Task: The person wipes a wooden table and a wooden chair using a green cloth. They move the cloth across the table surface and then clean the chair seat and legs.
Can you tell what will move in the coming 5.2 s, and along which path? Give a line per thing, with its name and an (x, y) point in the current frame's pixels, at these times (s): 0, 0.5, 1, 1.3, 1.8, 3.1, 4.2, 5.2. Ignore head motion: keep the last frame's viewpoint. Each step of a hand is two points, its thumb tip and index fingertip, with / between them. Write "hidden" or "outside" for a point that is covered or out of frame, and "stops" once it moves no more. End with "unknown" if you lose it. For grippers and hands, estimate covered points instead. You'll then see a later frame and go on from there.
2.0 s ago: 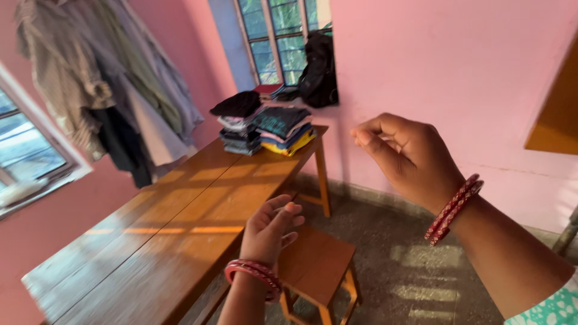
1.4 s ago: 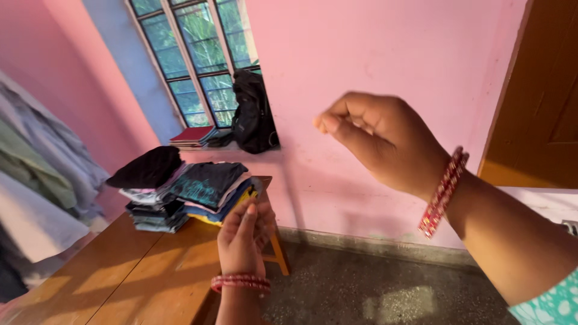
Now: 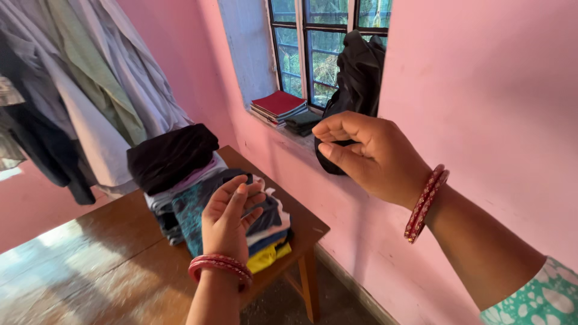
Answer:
green cloth bag: (303, 122) (303, 122) (303, 122) (303, 122) (316, 139) (176, 146) outside hidden
left hand: (240, 187)/(245, 180) (260, 131)/(263, 125) (263, 115)/(259, 114) (259, 122)/(254, 122) (250, 131)/(246, 131) (173, 163)/(84, 138) outside unknown
right hand: (323, 149)/(318, 132) (304, 86)/(303, 74) (290, 113)/(297, 103) (295, 137)/(295, 132) (304, 142)/(307, 138) (178, 67)/(168, 69) outside unknown

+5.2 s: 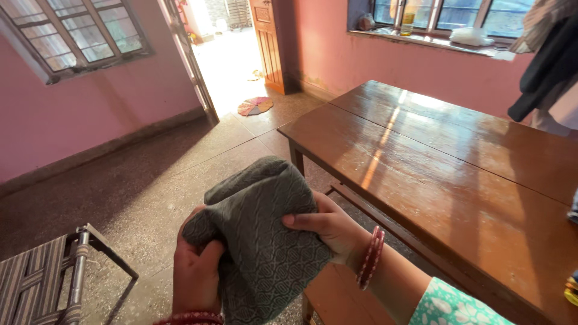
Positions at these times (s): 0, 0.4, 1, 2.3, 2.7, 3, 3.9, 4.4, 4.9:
green cloth bag: (262, 235) (210, 183) (188, 80) (378, 135) (316, 97) (321, 98) (352, 103) (426, 114) (522, 203)
left hand: (219, 242)/(210, 217) (178, 195)/(177, 187) (210, 123)/(190, 112) (295, 86)/(301, 82) (306, 88)/(311, 85) (317, 87)/(323, 85) (340, 101)/(347, 96) (361, 111)/(367, 107) (368, 134)/(373, 131)
right hand: (289, 220)/(272, 202) (241, 177)/(230, 166) (229, 95)/(218, 115) (370, 149)/(386, 138) (309, 127)/(309, 114) (320, 129)/(315, 116) (342, 134)/(351, 122) (412, 143)/(423, 130) (493, 205)/(536, 214)

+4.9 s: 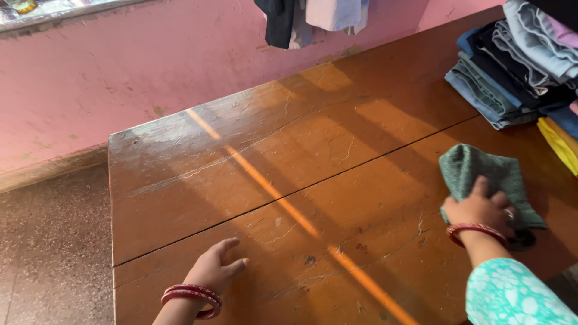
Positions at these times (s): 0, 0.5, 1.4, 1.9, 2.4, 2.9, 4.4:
green cloth bag: (488, 185) (273, 227) (323, 227) (227, 251) (433, 175) (130, 263) (240, 117)
left hand: (246, 260)/(236, 238) (241, 283)/(236, 255) (209, 289)/(205, 269) (157, 295)/(153, 274) (185, 299)/(173, 280) (103, 282)/(56, 281) (168, 238)/(143, 213)
right hand: (450, 198)/(483, 177) (272, 274)/(268, 234) (313, 264)/(317, 225) (255, 266)/(243, 254) (402, 196)/(435, 178) (174, 289)/(139, 269) (248, 139)/(246, 120)

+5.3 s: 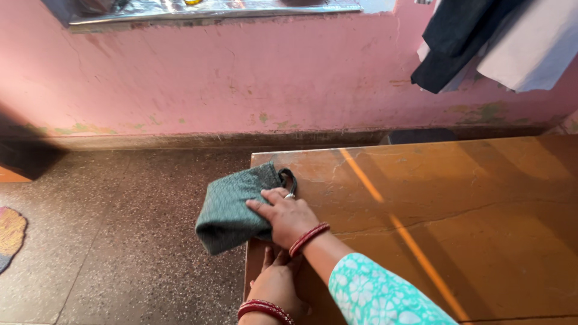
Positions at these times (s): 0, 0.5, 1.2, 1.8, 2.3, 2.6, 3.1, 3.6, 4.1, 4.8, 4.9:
green cloth bag: (242, 206) (518, 183) (331, 238) outside (458, 198) (516, 165) outside (451, 274) outside outside outside
left hand: (307, 317)/(299, 254) (310, 314)/(298, 253) (305, 313)/(301, 261) (335, 274)/(314, 238) (460, 286)/(427, 233) (464, 287)/(424, 231) (441, 283)/(415, 242) (345, 297)/(323, 278) outside outside outside
right hand: (277, 222)/(249, 202) (489, 209)/(530, 190) (355, 272)/(347, 238) outside (485, 238)/(477, 204) (540, 180)/(529, 167) outside outside/(455, 288) outside outside outside

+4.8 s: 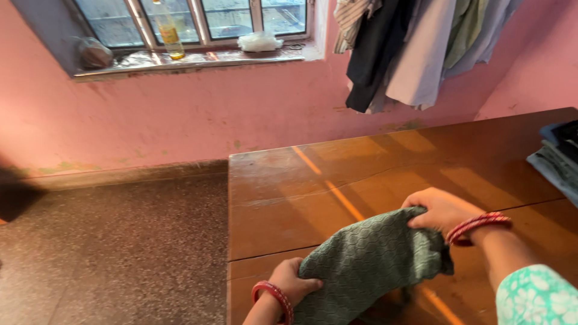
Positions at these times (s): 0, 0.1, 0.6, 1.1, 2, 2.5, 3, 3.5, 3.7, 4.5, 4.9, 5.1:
green cloth bag: (370, 264) (367, 252) (370, 245) (372, 254) (418, 179) (368, 251) (378, 245) (361, 216) (352, 199) (304, 184) (334, 187) (311, 199)
left hand: (322, 283)/(317, 269) (317, 265)/(307, 253) (344, 298)/(333, 281) (321, 253)/(295, 252) (316, 171)/(315, 163) (312, 256)/(282, 231) (305, 259)/(287, 232) (277, 232)/(251, 215) (276, 229)/(250, 213) (280, 235)/(253, 209) (279, 226)/(243, 205) (271, 219)/(238, 205)
right hand: (407, 225)/(403, 214) (416, 214)/(414, 209) (439, 260)/(424, 247) (424, 203)/(417, 218) (525, 132)/(518, 138) (398, 222)/(399, 211) (334, 238)/(360, 214) (324, 227)/(340, 201) (318, 211)/(332, 186) (277, 187)/(285, 165) (303, 193)/(314, 169) (282, 228)/(286, 194)

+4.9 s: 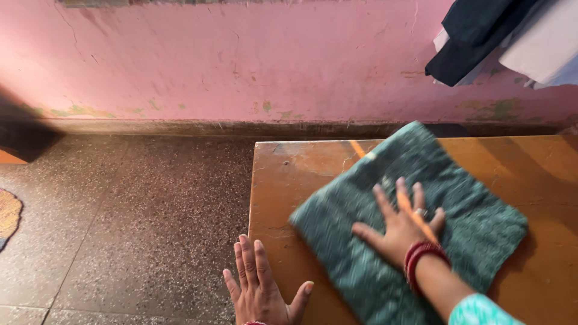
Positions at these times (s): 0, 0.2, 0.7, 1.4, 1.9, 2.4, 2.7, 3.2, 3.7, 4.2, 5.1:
green cloth bag: (408, 230) (367, 243) (319, 203) (426, 263) (366, 221) (455, 264) (378, 294) outside (404, 317) outside outside
left hand: (308, 283)/(255, 240) (297, 273)/(246, 241) (295, 270)/(249, 242) (296, 273)/(252, 241) (290, 266)/(261, 239) (288, 259)/(254, 236) (282, 259)/(255, 234) (279, 260)/(258, 235) (281, 259)/(263, 237) (318, 250)/(309, 227) (469, 270)/(449, 221)
right hand: (353, 229)/(376, 186) (312, 287)/(326, 223) (282, 218)/(291, 166) (361, 258)/(400, 222) (322, 220)/(344, 174) (395, 239)/(437, 211) (320, 292)/(350, 239) (423, 307)/(473, 280) (350, 324)/(377, 261) (522, 300)/(567, 261) outside

